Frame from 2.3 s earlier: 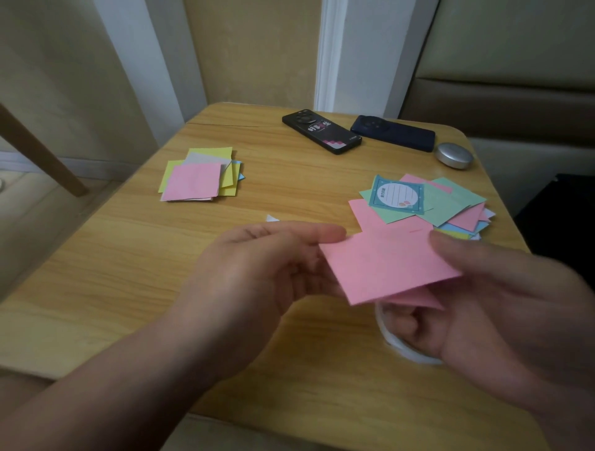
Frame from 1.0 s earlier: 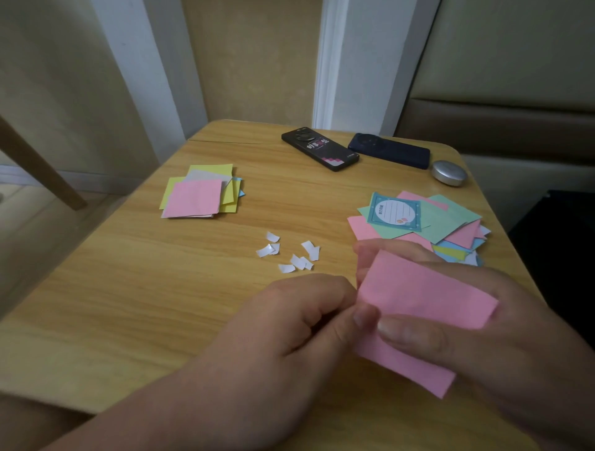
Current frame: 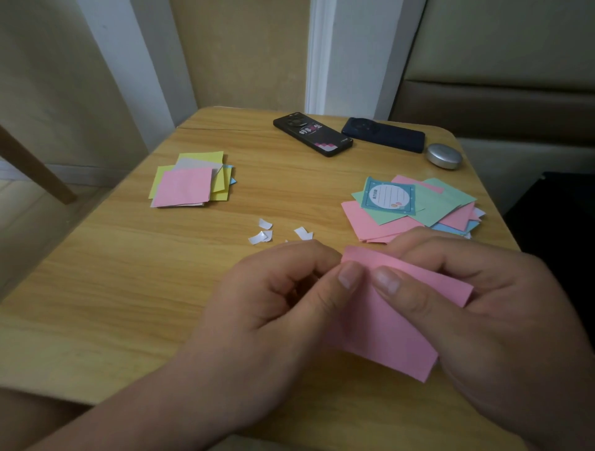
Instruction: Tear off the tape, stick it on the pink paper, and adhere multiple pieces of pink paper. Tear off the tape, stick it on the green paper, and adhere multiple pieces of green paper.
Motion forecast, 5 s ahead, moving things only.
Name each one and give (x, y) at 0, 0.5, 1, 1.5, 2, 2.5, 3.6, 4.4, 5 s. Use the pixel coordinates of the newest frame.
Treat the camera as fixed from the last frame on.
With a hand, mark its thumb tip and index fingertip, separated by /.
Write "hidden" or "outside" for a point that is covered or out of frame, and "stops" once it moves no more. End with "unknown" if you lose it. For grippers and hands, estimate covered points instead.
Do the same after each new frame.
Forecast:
pink paper squares stuck together: (395, 316) (387, 326) (379, 271) (380, 299) (381, 292) (365, 295) (359, 319) (238, 250) (116, 187)
left hand: (356, 269)/(346, 309) (356, 271)/(350, 300) (354, 269)/(356, 264) (373, 300)/(370, 313) (381, 327)/(367, 309) (363, 281)/(379, 277) (339, 288)/(319, 239) (229, 208)/(221, 256) (130, 146)/(132, 177)
right hand: (378, 276)/(375, 295) (374, 281)/(403, 316) (381, 254)/(394, 253) (364, 280)/(406, 228) (394, 259)/(387, 233) (384, 271)/(382, 296) (376, 295)/(390, 308) (310, 238)/(310, 237) (277, 188)/(278, 190)

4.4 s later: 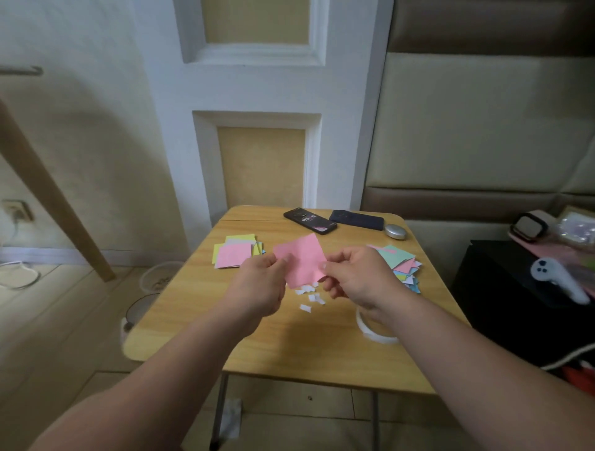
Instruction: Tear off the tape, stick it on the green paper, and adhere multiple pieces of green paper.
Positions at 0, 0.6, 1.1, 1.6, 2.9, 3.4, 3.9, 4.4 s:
pink paper squares stuck together: (301, 260) (236, 255) stops
green paper square with blue label: (361, 255) (361, 255) (356, 256) (351, 254) (322, 237) (305, 275) (275, 306) (279, 305)
green paper square: (391, 257) (391, 257) hidden hidden (332, 233) (316, 260) (310, 293) (318, 274)
left hand: (286, 254)/(285, 273) (222, 231)/(224, 246) (287, 229)/(281, 251) (312, 248)/(304, 268) (307, 241)/(303, 238) (302, 254)/(301, 260) (279, 282)/(272, 282) (280, 281)/(274, 278)
right hand: (321, 266)/(321, 266) (297, 251)/(297, 252) (355, 253)/(366, 247) (343, 254)/(356, 257) (344, 226)/(342, 230) (326, 265)/(329, 259) (325, 295)/(321, 291) (344, 277)/(342, 264)

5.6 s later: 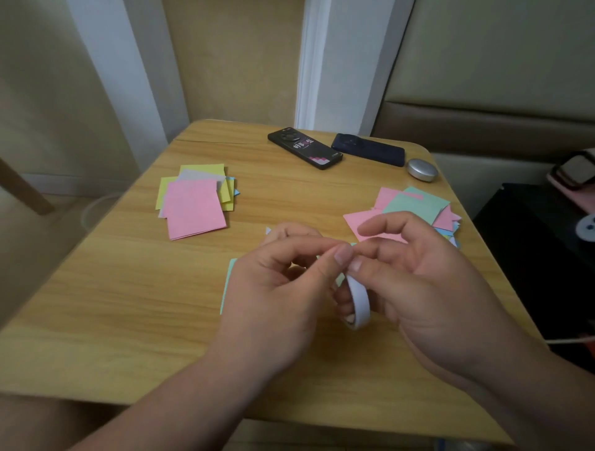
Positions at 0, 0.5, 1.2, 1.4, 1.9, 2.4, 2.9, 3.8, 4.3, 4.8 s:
white tape roll: (353, 293) (357, 288) (351, 299) (340, 296) (313, 289) (404, 300) hidden hidden hidden hidden
small piece of white tape: hidden (330, 233) (333, 242) (334, 245) (317, 247) (299, 250) (314, 247) (345, 243) stops
left hand: (349, 261)/(351, 259) (349, 252)/(331, 210) (340, 239)/(346, 239) (329, 239)/(336, 235) (299, 221)/(299, 222) (308, 263)/(311, 258) (337, 263)/(329, 276) (336, 336)/(357, 243) (338, 339)/(360, 244) (331, 334)/(356, 239)
right hand: (345, 264)/(350, 238) (341, 252)/(329, 253) (332, 249)/(317, 259) (321, 254)/(316, 266) (295, 295)/(306, 317) (378, 294)/(370, 227) (346, 284)/(353, 286) (339, 258)/(344, 244) (341, 257)/(351, 247) (341, 253)/(346, 243)

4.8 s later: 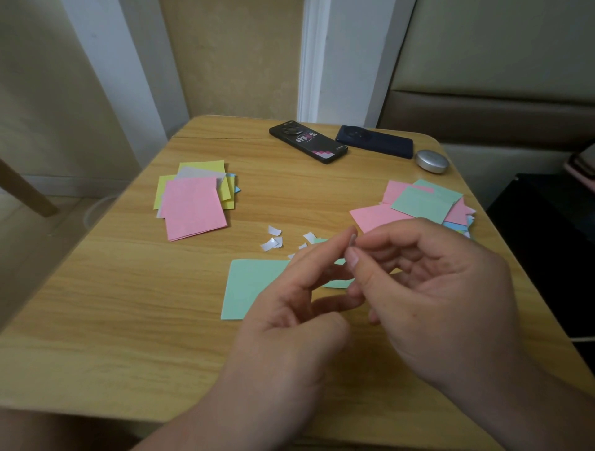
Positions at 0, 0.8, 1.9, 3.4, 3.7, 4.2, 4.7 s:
small piece of white tape: (352, 240) (356, 246) (365, 251) (362, 245) (362, 243) (357, 239) (354, 234)
left hand: (339, 342)/(365, 238) (335, 338)/(375, 250) (340, 359)/(380, 256) (330, 345)/(381, 254) (329, 342)/(382, 253) (331, 338)/(376, 249) (330, 332)/(370, 241)
right hand: (349, 253)/(354, 243) (351, 256)/(355, 255) (364, 260)/(355, 256) (362, 262)/(354, 259) (361, 261)/(352, 259) (356, 251)/(351, 255) (344, 256)/(346, 258)

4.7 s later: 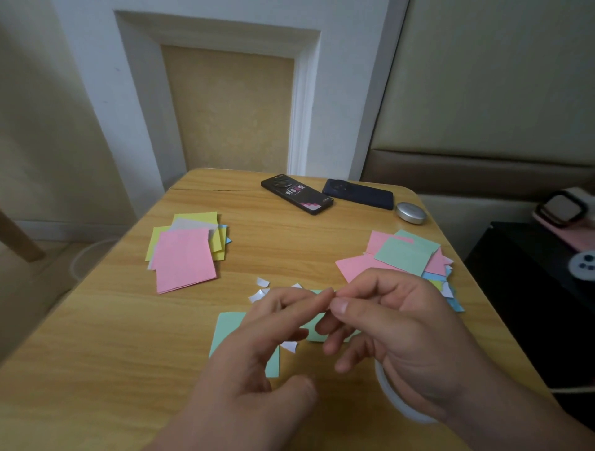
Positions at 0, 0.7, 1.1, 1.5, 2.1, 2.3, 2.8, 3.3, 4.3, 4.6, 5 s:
small piece of white tape: (334, 294) (337, 304) (338, 305) (338, 300) (331, 304) (329, 305) (324, 307) (336, 307) (359, 306) stops
left hand: (312, 394)/(348, 301) (311, 413)/(351, 312) (312, 408)/(349, 310) (321, 419)/(355, 308) (311, 321)/(310, 335) (306, 316)/(317, 325) (305, 306)/(335, 322) (279, 300)/(362, 311) (298, 305)/(361, 305) stops
right hand: (325, 316)/(327, 317) (340, 315)/(341, 309) (338, 314)/(339, 307) (339, 304)/(336, 301) (326, 338)/(323, 323) (334, 331)/(331, 321) (338, 326)/(340, 342) (354, 309)/(347, 327) (361, 315)/(349, 332) stops

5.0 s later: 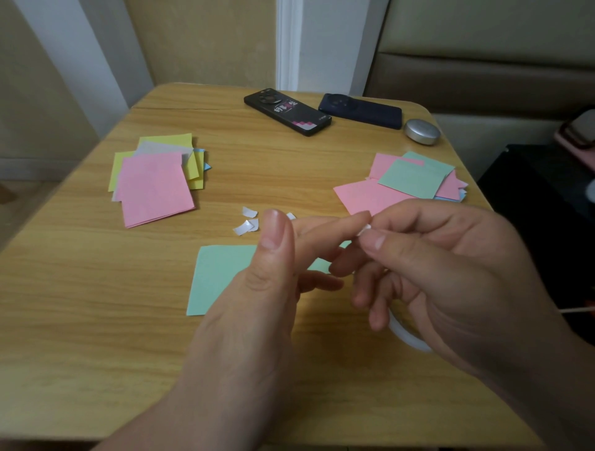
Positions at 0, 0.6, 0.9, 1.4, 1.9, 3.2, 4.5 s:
green paper square with blue label: (217, 277) (217, 277) (217, 277) (217, 277) (217, 277) (218, 321) (264, 271)
small piece of white tape: (364, 229) (353, 246) (345, 252) (339, 257) (316, 252) (273, 234) hidden
left hand: (284, 226)/(370, 228) (355, 263)/(371, 249) (354, 274)/(357, 258) (348, 288)/(356, 251) (224, 271)/(219, 242) (214, 282)/(224, 217) (234, 294)/(207, 210)
right hand: (363, 241)/(352, 260) (347, 261)/(358, 270) (365, 260)/(359, 272) (342, 266)/(344, 280) (321, 262)/(331, 262) (276, 236)/(279, 241) (306, 248)/(287, 241)

